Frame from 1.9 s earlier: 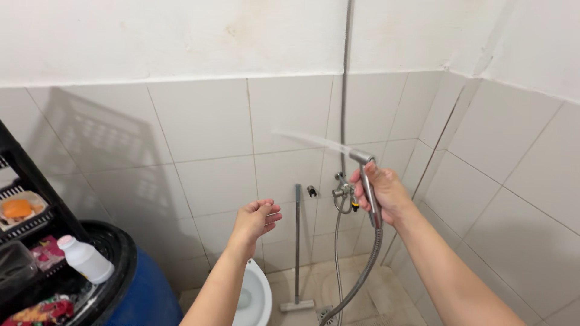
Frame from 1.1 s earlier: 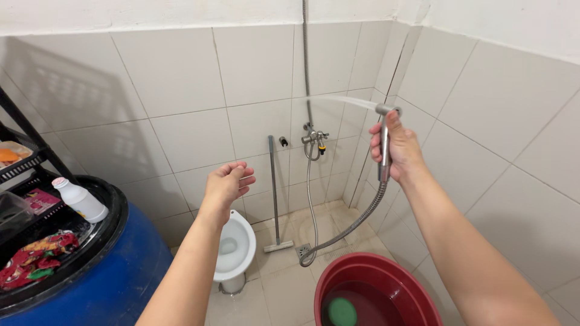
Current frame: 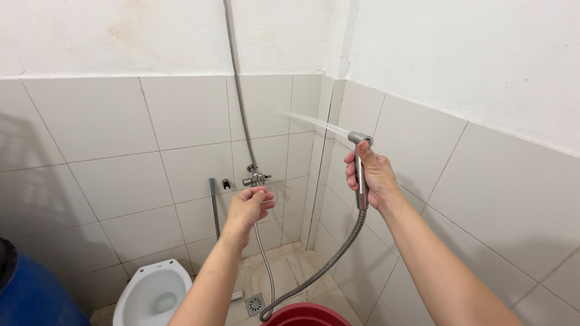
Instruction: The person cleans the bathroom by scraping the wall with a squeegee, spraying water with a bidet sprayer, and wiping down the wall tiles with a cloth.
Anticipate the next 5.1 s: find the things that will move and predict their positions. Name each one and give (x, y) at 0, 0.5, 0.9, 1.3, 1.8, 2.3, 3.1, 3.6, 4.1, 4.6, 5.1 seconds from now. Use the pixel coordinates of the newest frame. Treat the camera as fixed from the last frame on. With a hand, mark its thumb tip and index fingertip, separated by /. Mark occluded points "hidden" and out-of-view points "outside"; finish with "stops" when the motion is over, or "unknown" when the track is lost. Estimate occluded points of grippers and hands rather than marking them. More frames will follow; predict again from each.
chrome bidet sprayer: (361, 168) (351, 165) (349, 162) (316, 176) (240, 194) (192, 202) (167, 226) (302, 197) (270, 211) (177, 221) (208, 197)
flexible metal sprayer hose: (308, 283) (301, 279) (293, 282) (290, 284) (255, 303) (230, 306) (230, 306) (294, 296) (285, 301) (237, 295) (236, 270)
left hand: (260, 191)/(266, 190) (247, 191)/(252, 188) (215, 195)/(222, 192) (175, 206)/(183, 203) (97, 237)/(110, 232) (27, 273)/(46, 265) (23, 291)/(42, 280) (156, 238)/(165, 234) (177, 253)/(183, 249) (93, 300)/(103, 297) (111, 255)/(120, 256)
right hand: (364, 142)/(349, 161) (351, 143)/(340, 160) (351, 138)/(339, 156) (319, 145)/(310, 166) (256, 155)/(252, 178) (208, 160)/(209, 186) (187, 184)/(196, 208) (301, 167)/(300, 190) (275, 181)/(269, 200) (197, 210)/(205, 220) (227, 211)/(230, 210)

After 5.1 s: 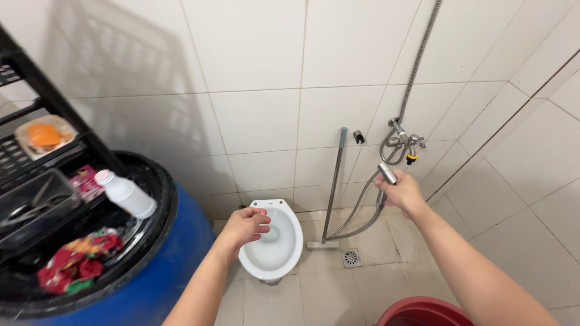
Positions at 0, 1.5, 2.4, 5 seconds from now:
chrome bidet sprayer: (387, 179) (368, 135) (370, 130) (370, 130)
flexible metal sprayer hose: (349, 234) (358, 225) stops
red patterned cloth: (80, 263) (80, 263) (87, 265) (223, 166)
left hand: (262, 215)/(266, 213) (263, 182)/(263, 184) (69, 276)/(62, 277) (238, 212)/(238, 214)
right hand: (376, 184)/(379, 183) (361, 147)/(377, 145) (173, 248)/(176, 245) (237, 176)/(232, 175)

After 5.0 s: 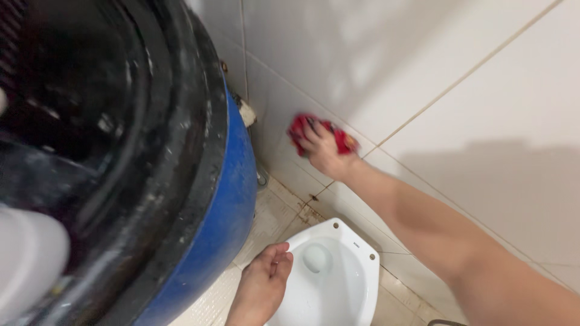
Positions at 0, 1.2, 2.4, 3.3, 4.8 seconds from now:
red patterned cloth: (319, 137) (391, 154) outside (446, 298) (466, 282)
left hand: (287, 257)/(284, 249) (314, 240)/(307, 229) (348, 303)/(339, 286) (377, 277)/(371, 265) (410, 269)/(403, 256)
right hand: (326, 166)/(319, 158) (370, 179)/(358, 158) (466, 322)/(464, 307) (463, 292)/(453, 273) (495, 287)/(491, 269)

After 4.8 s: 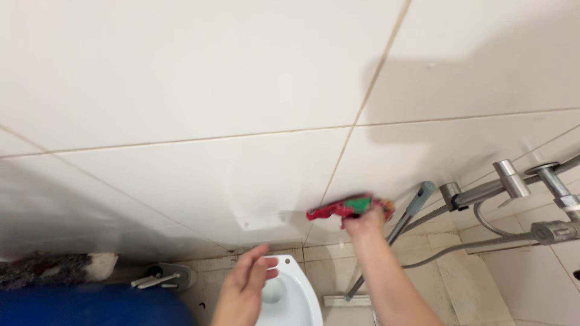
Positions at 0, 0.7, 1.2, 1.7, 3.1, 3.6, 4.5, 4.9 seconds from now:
red patterned cloth: (352, 208) (357, 216) (321, 198) (454, 308) outside (512, 175) (449, 186) (444, 208)
left hand: (260, 260)/(264, 249) (290, 252)/(293, 242) (289, 266)/(293, 257) (366, 269)/(354, 258) (463, 274)/(444, 268) (441, 258)/(428, 254) (392, 237)/(381, 231) (396, 243)/(383, 236)
right hand: (369, 196)/(360, 186) (372, 192)/(363, 184) (342, 178)/(330, 175) (447, 271)/(429, 277) (565, 235)/(553, 220) (501, 191)/(482, 186) (444, 204)/(436, 203) (436, 211)/(423, 211)

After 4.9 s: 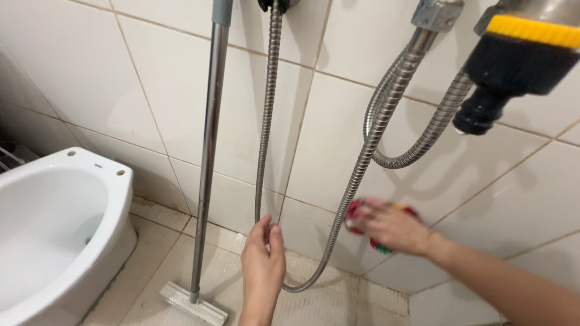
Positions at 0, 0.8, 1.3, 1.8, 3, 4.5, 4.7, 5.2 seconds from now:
flexible metal sprayer hose: (295, 289) (280, 285) (280, 291) (266, 146) (211, 181) (216, 214) (215, 216) (280, 306)
red patterned cloth: (382, 224) (307, 157) (326, 137) (339, 181) (316, 225) (265, 190) (246, 203) (316, 186)
left hand: (274, 227)/(267, 216) (248, 226)/(239, 216) (251, 230)/(242, 218) (270, 207)/(260, 190) (217, 236)/(209, 203) (223, 245)/(218, 227) (224, 244)/(218, 226) (250, 260)/(230, 234)
right hand: (371, 226)/(349, 216) (305, 168)/(287, 151) (320, 163)/(310, 141) (339, 198)/(313, 181) (307, 238)/(293, 225) (256, 205)/(242, 192) (241, 214)/(232, 202) (312, 208)/(301, 195)

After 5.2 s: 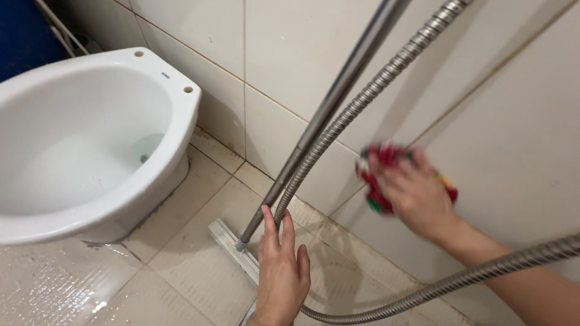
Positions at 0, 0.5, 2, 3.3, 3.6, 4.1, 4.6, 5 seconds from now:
flexible metal sprayer hose: (331, 318) (331, 312) (357, 283) (369, 286) (348, 286) (357, 288) (371, 290) (371, 290)
red patterned cloth: (399, 178) (423, 261) (463, 298) (510, 322) (395, 175) (427, 278) (440, 299) (360, 221)
left hand: (301, 247)/(284, 210) (306, 253)/(287, 214) (353, 251)/(333, 240) (344, 242)/(324, 229) (333, 240)/(315, 227) (329, 244)/(313, 234) (328, 244)/(311, 233) (332, 248)/(314, 232)
right hand: (385, 204)/(376, 184) (411, 273)/(393, 253) (479, 292)/(462, 275) outside/(492, 323) (402, 208)/(389, 193) (411, 292)/(396, 279) (424, 307)/(413, 294) (362, 246)/(349, 229)

